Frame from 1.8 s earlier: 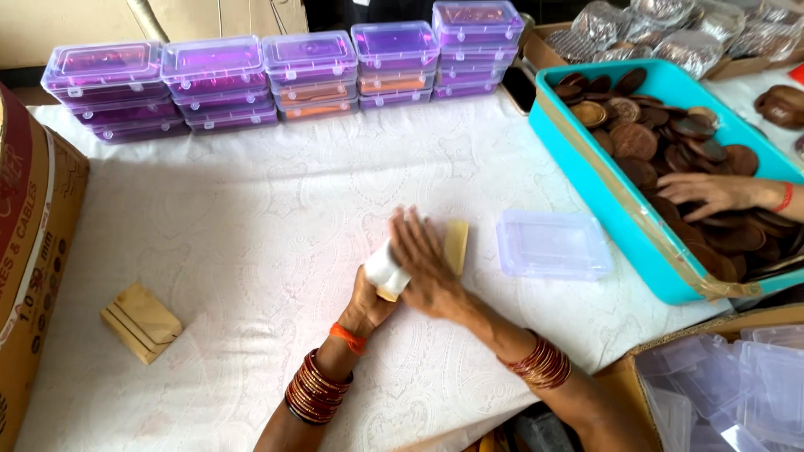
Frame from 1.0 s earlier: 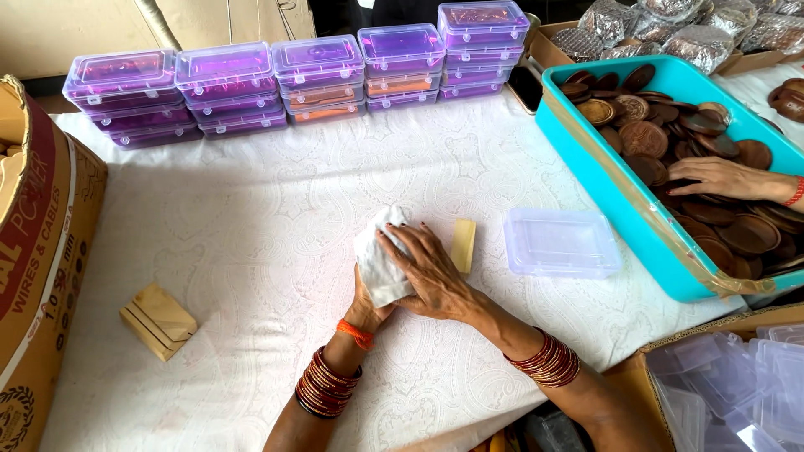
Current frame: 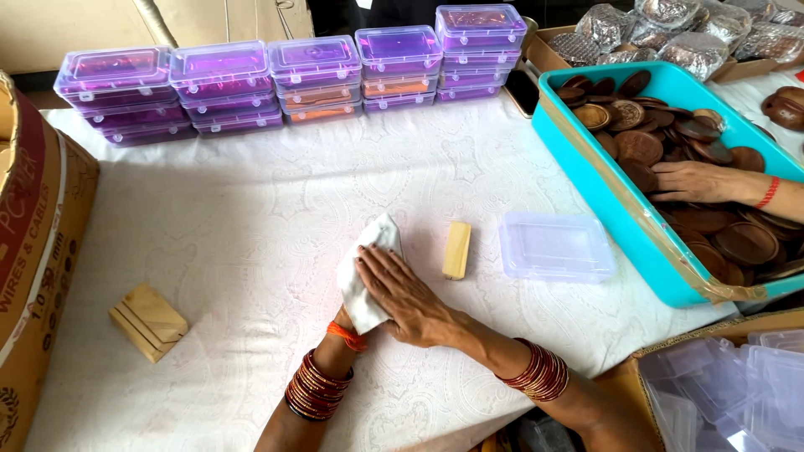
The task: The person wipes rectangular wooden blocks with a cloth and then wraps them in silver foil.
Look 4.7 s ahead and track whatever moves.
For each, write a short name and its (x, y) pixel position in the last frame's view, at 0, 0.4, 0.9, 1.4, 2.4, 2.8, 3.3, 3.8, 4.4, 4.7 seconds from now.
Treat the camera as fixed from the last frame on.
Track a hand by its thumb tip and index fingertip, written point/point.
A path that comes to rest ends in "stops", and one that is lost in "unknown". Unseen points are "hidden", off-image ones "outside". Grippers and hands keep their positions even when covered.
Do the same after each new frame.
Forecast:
white wiping cloth: (367, 269) (371, 262) (365, 267) (371, 261) (381, 249) (374, 263) (384, 248) (395, 233) (376, 260) (399, 227)
left hand: (361, 258)/(382, 239) (359, 254)/(389, 238) (359, 263)/(381, 238) (356, 261)/(376, 234) (367, 252)/(390, 228) (367, 284)/(378, 234) (377, 248)/(398, 234) (377, 250)/(396, 237) stops
right hand: (365, 310)/(365, 253) (364, 304)/(355, 257) (367, 320)/(362, 260) (366, 315)/(364, 258) (378, 303)/(378, 239) (378, 317)/(371, 249) (372, 303)/(373, 239) (380, 280)/(385, 224) (384, 295)/(377, 241) (384, 271)/(395, 217)

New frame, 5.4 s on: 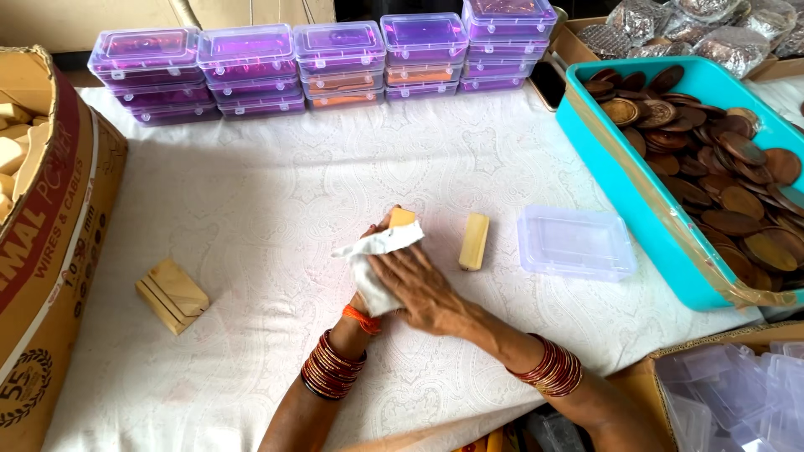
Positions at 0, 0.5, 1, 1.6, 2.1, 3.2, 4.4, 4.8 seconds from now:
white wiping cloth: (376, 261) (382, 252) (398, 242) (411, 215) (396, 225) (397, 228) (380, 251) (383, 257)
rectangular pale wooden block: (397, 236) (398, 235) (399, 242) (400, 252) (397, 255) (399, 259) (392, 230) (384, 231)
left hand: (369, 233)/(396, 220) (373, 234)/(401, 217) (382, 234)/(410, 220) (393, 231)/(409, 221) (386, 232)/(404, 218) (390, 233)/(405, 216) (366, 248)/(393, 223) (386, 233)/(407, 225)
right hand: (389, 310)/(371, 253) (378, 302)/(372, 245) (399, 283)/(383, 238) (405, 262)/(412, 208) (391, 281)/(394, 220) (393, 272)/(410, 216) (394, 271)/(398, 210) (388, 292)/(378, 247)

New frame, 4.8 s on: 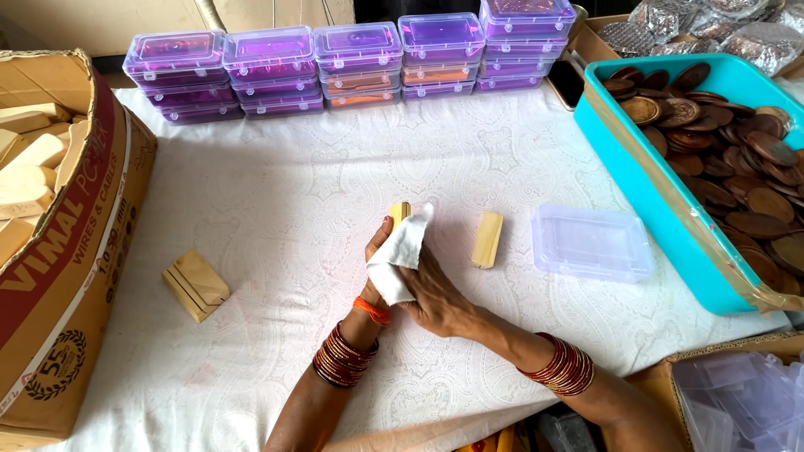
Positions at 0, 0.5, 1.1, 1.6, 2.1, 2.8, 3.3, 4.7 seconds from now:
white wiping cloth: (397, 254) (400, 253) (400, 244) (402, 243) (402, 251) (423, 224) (410, 228) (417, 219)
rectangular pale wooden block: (398, 229) (402, 229) (401, 230) (401, 229) (407, 229) (415, 254) stops
left hand: (401, 231)/(421, 223) (399, 232)/(423, 224) (391, 233)/(402, 203) (391, 222)/(408, 202) (397, 259)/(410, 207) (404, 227)/(422, 218) (400, 228)/(422, 220) (369, 228)/(422, 222)
right hand: (401, 288)/(392, 245) (398, 301)/(396, 251) (398, 297)/(393, 248) (396, 288)/(390, 247) (406, 268)/(406, 235) (413, 260)/(429, 209) (415, 256)/(421, 214) (421, 250)/(432, 201)

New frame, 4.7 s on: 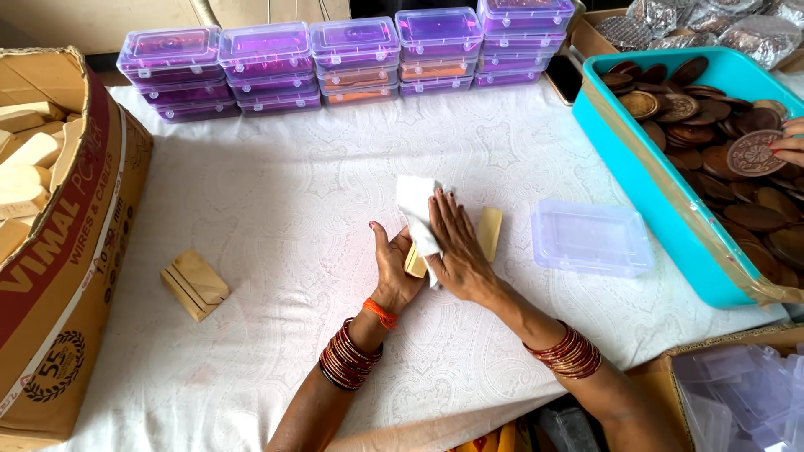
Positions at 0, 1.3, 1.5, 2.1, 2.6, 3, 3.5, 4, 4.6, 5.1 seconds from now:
white wiping cloth: (420, 216) (399, 243) (427, 216) (426, 246) (422, 241) (436, 215) (444, 233) (421, 217) (416, 225) (414, 222)
left hand: (371, 226)/(425, 220) (391, 249)/(410, 206) (409, 229)/(431, 222) (408, 223)/(420, 210) (408, 229)/(422, 214) (411, 227)/(429, 218) (418, 227)/(436, 220) (405, 238)/(424, 210) (406, 229)/(432, 223) (405, 231)/(429, 223)
right hand: (424, 247)/(434, 198) (395, 280)/(393, 234) (417, 247)/(432, 201) (414, 265)/(420, 227) (407, 267)/(423, 219) (415, 243)/(426, 202) (421, 253)/(424, 228) (412, 266)/(426, 207) (412, 258)/(422, 209) (412, 256)/(422, 208)

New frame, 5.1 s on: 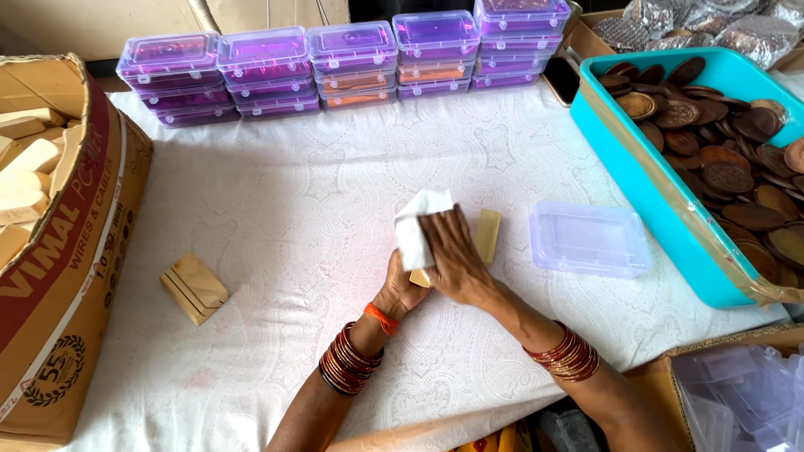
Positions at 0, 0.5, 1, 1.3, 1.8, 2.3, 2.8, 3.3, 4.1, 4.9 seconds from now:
white wiping cloth: (418, 225) (423, 226) (429, 221) (398, 255) (394, 258) (399, 257) (400, 247) (399, 249) (437, 224) (402, 246)
rectangular pale wooden block: (423, 262) (428, 264) (425, 261) hidden hidden hidden (404, 233) (400, 232) hidden (407, 239)
left hand: (410, 233)/(434, 225) (414, 233)/(438, 226) (419, 235)/(438, 228) (419, 234)/(437, 227) (404, 248)/(422, 226) (393, 241)/(414, 218) (392, 241)/(419, 220) (387, 233)/(408, 218) (418, 230)/(436, 222) (395, 257)/(412, 223)
right hand: (416, 258)/(427, 210) (420, 258)/(426, 212) (421, 255)/(430, 209) (399, 297)/(394, 246) (399, 297)/(387, 250) (404, 284)/(402, 236) (400, 292)/(404, 241) (393, 292)/(402, 241) (424, 255)/(448, 209) (395, 298)/(404, 243)

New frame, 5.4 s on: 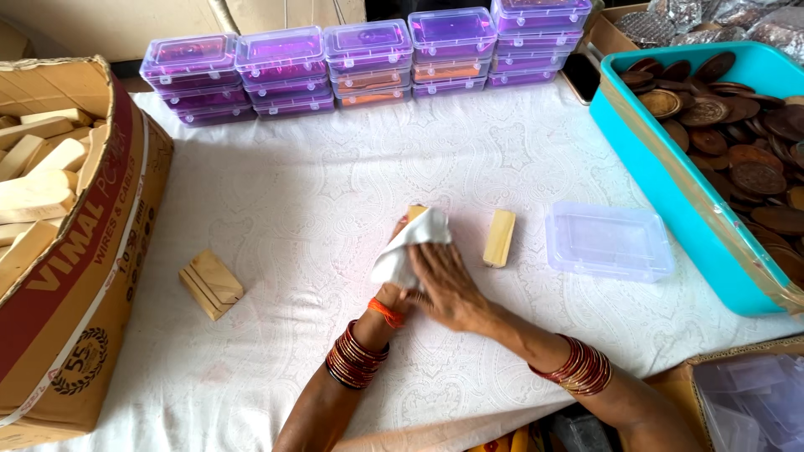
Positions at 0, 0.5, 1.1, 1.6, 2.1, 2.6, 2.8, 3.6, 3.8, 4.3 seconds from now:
white wiping cloth: (410, 245) (418, 243) (450, 215) (428, 220) (420, 236) (423, 231) (424, 233) (413, 235) (426, 227) (454, 214)
rectangular pale wooden block: (413, 234) (424, 233) hidden hidden (420, 235) (424, 250) (425, 252) (424, 250) (424, 249) (436, 256)
left hand: (402, 246)/(418, 210) (412, 232)/(427, 222) (431, 227)/(452, 220) (414, 224)/(428, 210) (407, 226)/(426, 211) (412, 233)/(424, 212) (414, 236)/(431, 212) (401, 224)/(419, 205) (414, 230)/(431, 212) (431, 225)/(447, 212)
right hand: (402, 299)/(411, 241) (407, 292)/(425, 238) (428, 261)/(449, 215) (420, 267)/(437, 219) (415, 280)/(422, 225) (421, 286)/(425, 229) (426, 276)/(439, 221) (412, 291)/(419, 231) (421, 271)/(439, 215) (436, 255)/(459, 207)

